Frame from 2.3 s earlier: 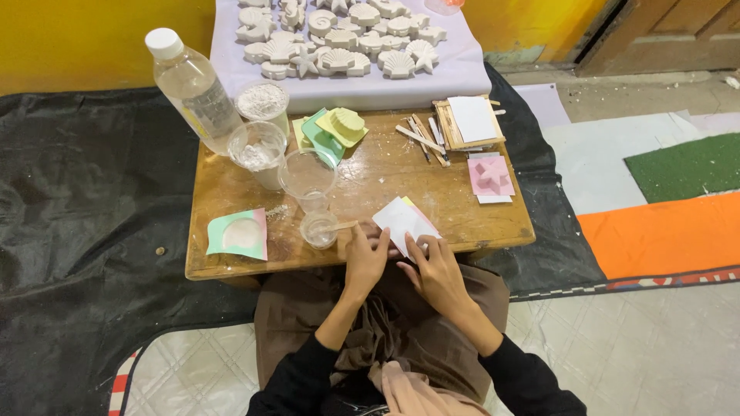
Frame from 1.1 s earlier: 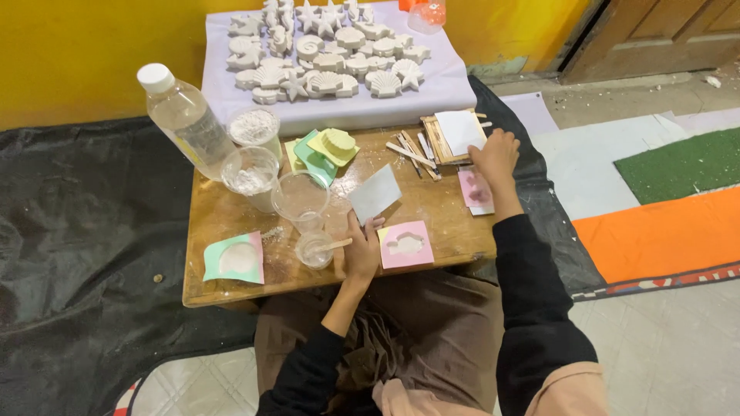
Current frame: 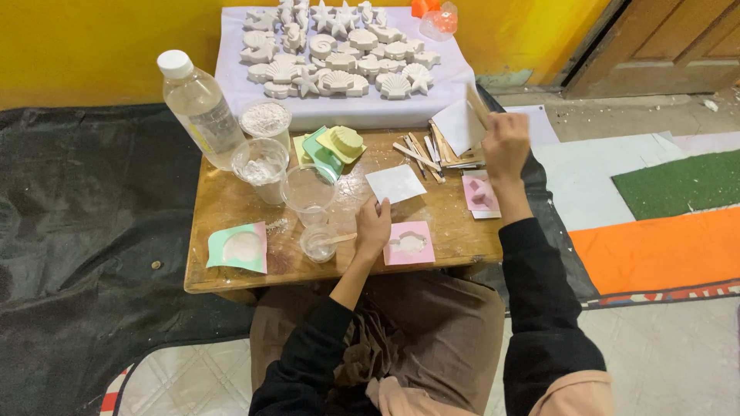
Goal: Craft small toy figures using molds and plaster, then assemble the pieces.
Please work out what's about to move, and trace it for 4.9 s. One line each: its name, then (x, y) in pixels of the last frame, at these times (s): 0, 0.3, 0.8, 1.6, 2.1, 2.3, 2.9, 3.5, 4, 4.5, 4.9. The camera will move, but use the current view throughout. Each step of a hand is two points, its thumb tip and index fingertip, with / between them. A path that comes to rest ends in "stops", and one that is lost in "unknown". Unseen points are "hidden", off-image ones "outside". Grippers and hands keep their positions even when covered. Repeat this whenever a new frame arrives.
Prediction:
pink silicone figure mold: (408, 243) (408, 243) (408, 243) (406, 236) (392, 238) (399, 235) (401, 238) (399, 231) (395, 219) stops
square wooden craft-stick board: (479, 109) (486, 150) (457, 217) (457, 215) (423, 227) (441, 208) (446, 205) (450, 201) (430, 214) (414, 229) (433, 215)
left hand: (389, 199)/(388, 203) (386, 208)/(365, 190) (390, 214)/(381, 195) (385, 237)/(381, 239) (390, 256)/(373, 241) (389, 250)/(372, 240) (392, 242)/(387, 247) (386, 243)/(385, 247) (389, 235)/(384, 236) stops
right hand: (497, 117)/(490, 123) (511, 153)/(517, 157) (479, 222)/(484, 223) (475, 223)/(480, 224) (454, 219)/(458, 222) (454, 214)/(460, 218) (463, 205)/(464, 210) (463, 212)/(468, 215) (459, 224)/(462, 231) (448, 234)/(451, 240) (464, 229)/(462, 240)

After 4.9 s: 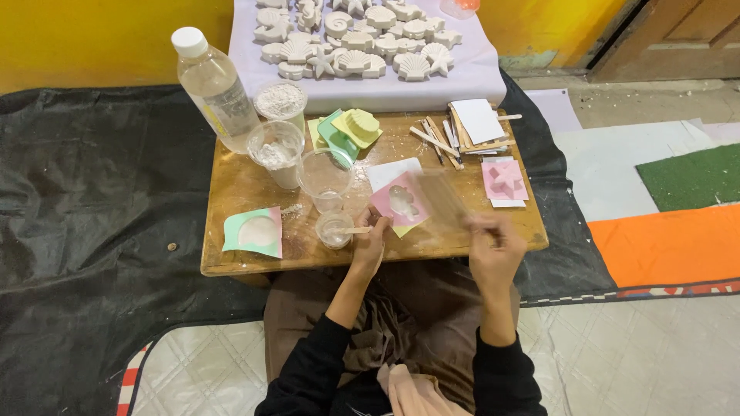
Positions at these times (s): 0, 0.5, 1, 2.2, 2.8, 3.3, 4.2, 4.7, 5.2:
pink silicone figure mold: (400, 202) (401, 197) (401, 202) (402, 201) (403, 203) (403, 203) (404, 203) (400, 211) (409, 230)
square wooden craft-stick board: (439, 199) (414, 222) (428, 203) (437, 196) (449, 193) (442, 197) (458, 189) (434, 206) (436, 211)
right hand: (471, 214)/(470, 225) (450, 220)/(457, 227) (466, 213)/(466, 223) (466, 213)/(467, 220) (471, 207)/(472, 219) (474, 209)/(472, 218) (476, 207)/(478, 223) (465, 213)/(469, 225) (468, 208)/(478, 222)

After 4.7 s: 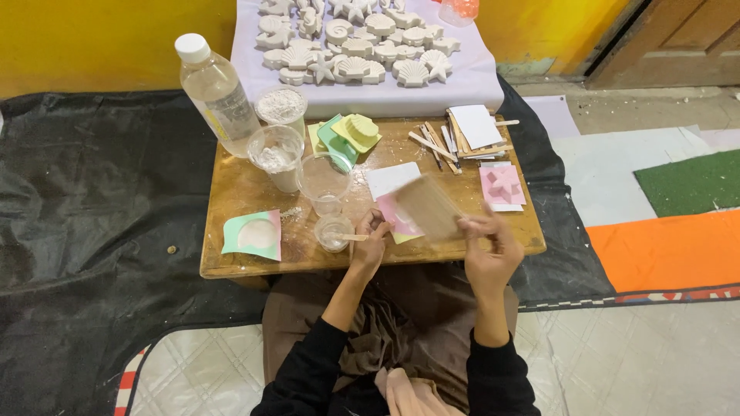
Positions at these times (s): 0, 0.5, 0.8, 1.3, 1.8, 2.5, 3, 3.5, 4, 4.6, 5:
pink silicone figure mold: (398, 214) (406, 232) (410, 236) (401, 248) (412, 236) (409, 235) (400, 247) (408, 233) (409, 234) (402, 232) (399, 232)
square wooden craft-stick board: (430, 208) (432, 213) (457, 199) (423, 227) (444, 207) (446, 204) (422, 227) (440, 207) (451, 196) (439, 212) (450, 222)
small clear cup with stirring stick: (334, 232) (334, 232) (334, 232) (334, 232) (334, 232) (334, 232) (334, 232) (311, 226) stops
left hand: (396, 221)/(391, 221) (393, 214)/(396, 220) (397, 214)/(400, 215) (379, 218)/(386, 204) (390, 220)/(398, 205) (387, 239)/(375, 217) (381, 236)/(377, 220) (377, 237)/(366, 223) (387, 237)/(381, 217) (382, 238)/(377, 231) (382, 234)/(373, 236)
right hand: (461, 215)/(465, 226) (464, 210)/(473, 223) (474, 203)/(483, 223) (453, 217)/(465, 228) (464, 209)/(472, 225) (462, 209)/(470, 226) (454, 215)/(468, 226) (456, 209)/(467, 223) (462, 210)/(473, 231) (458, 223)/(474, 238) (468, 229)/(483, 245)

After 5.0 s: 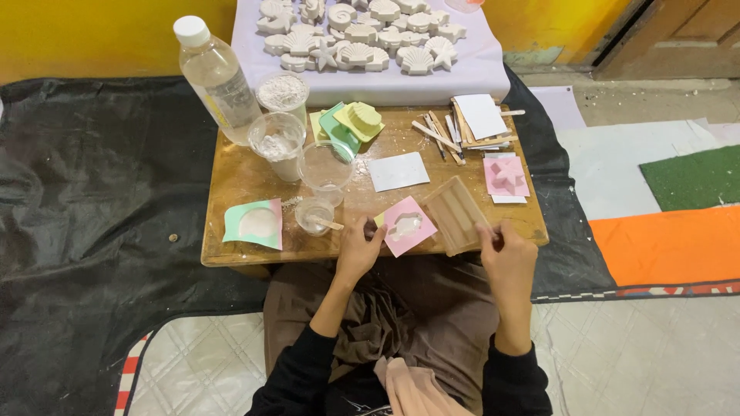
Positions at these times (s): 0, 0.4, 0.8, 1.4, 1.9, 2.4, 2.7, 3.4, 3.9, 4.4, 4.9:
pink silicone figure mold: (406, 225) (392, 213) (406, 224) (406, 225) (406, 224) (403, 225) (395, 242) (401, 232) (403, 235) (404, 251) (403, 247)
square wooden craft-stick board: (458, 216) (419, 238) (470, 202) (451, 200) (452, 197) (436, 200) (406, 223) (424, 214) (430, 206) (419, 229) (423, 227)
left hand: (388, 227)/(379, 228) (386, 232)/(380, 226) (386, 227)/(381, 222) (380, 227)/(375, 216) (383, 228)/(379, 215) (382, 226)/(377, 217) (383, 232)/(376, 222) (383, 230)/(376, 220) (401, 256)/(394, 265) (385, 241)/(380, 244) (396, 251)/(390, 246)
right hand: (477, 224)/(491, 240) (453, 240)/(466, 248) (483, 217)/(480, 230) (463, 212)/(472, 227) (464, 209)/(469, 228) (451, 209)/(454, 222) (433, 226)/(442, 229) (452, 216)/(459, 236) (458, 210)/(464, 226) (451, 232)/(458, 235) (453, 227)/(464, 243)

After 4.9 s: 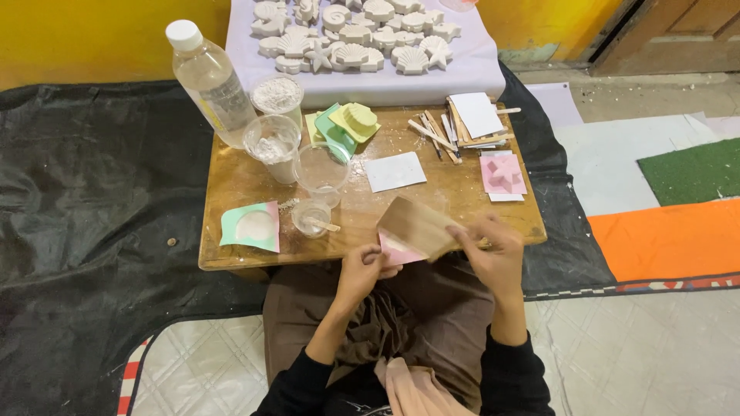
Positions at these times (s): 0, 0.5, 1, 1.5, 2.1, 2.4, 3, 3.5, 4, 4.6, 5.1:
pink silicone figure mold: (400, 247) (402, 239) (401, 234) (403, 227) (396, 223) (393, 238) (393, 220) (387, 230) (388, 234) (394, 221) (393, 221)
square wooden craft-stick board: (419, 228) (414, 232) (427, 216) (424, 213) (432, 199) (408, 218) (428, 192) (408, 208) (404, 214) (436, 189) (450, 169)
left hand: (393, 252)/(387, 247) (394, 250)/(400, 258) (378, 223)/(373, 212) (384, 222)/(376, 219) (375, 220)/(367, 216) (375, 226)/(371, 223) (373, 220)/(369, 224) (374, 221)/(373, 224) (369, 220)/(371, 223) stops
right hand: (449, 227)/(460, 243) (441, 231)/(450, 235) (463, 216)/(463, 234) (459, 215)/(463, 225) (457, 209)/(459, 223) (437, 220)/(446, 227) (451, 202)/(449, 212) (433, 217)/(443, 222) (432, 217)/(440, 222) (462, 206)/(460, 219) (479, 183)/(488, 199)

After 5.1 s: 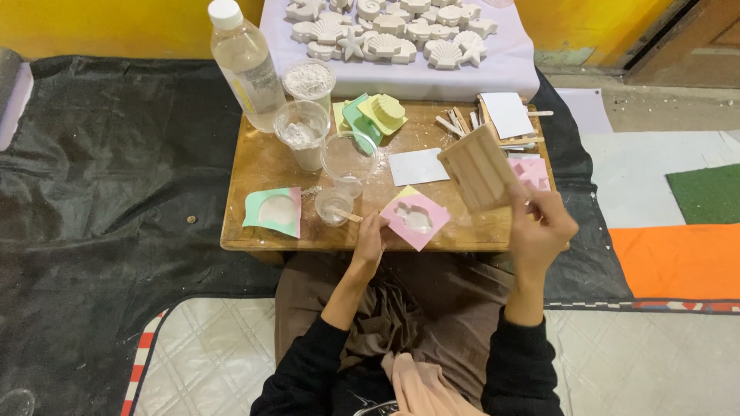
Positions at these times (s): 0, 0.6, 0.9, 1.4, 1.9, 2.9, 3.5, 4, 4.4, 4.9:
pink silicone figure mold: (415, 217) (417, 216) (414, 217) (410, 226) (413, 223) (523, 214) (544, 237) (546, 229) (552, 224) (552, 224)
white rectangular card: (419, 166) (419, 166) (419, 166) (416, 166) (414, 189) (568, 217) (524, 226) (522, 215) (529, 226) (529, 226)
square wooden craft-stick board: (479, 169) (513, 117) stops
left hand: (389, 218)/(396, 215) (395, 213)/(398, 209) (389, 212)/(392, 212) (387, 214)/(392, 216) (388, 213)/(390, 214) (493, 221)/(478, 180) (526, 226)/(507, 235) (532, 222)/(502, 219) (514, 205)/(532, 190) (516, 214)/(534, 189)
right hand: (512, 185)/(519, 203) (502, 137)/(505, 137) (446, 163)/(452, 160) (421, 175)/(435, 161) (432, 202)/(430, 206) (526, 217)/(531, 210) (553, 232)/(566, 228) (559, 209)/(576, 208) (539, 185)/(557, 190) (547, 183)/(560, 187)

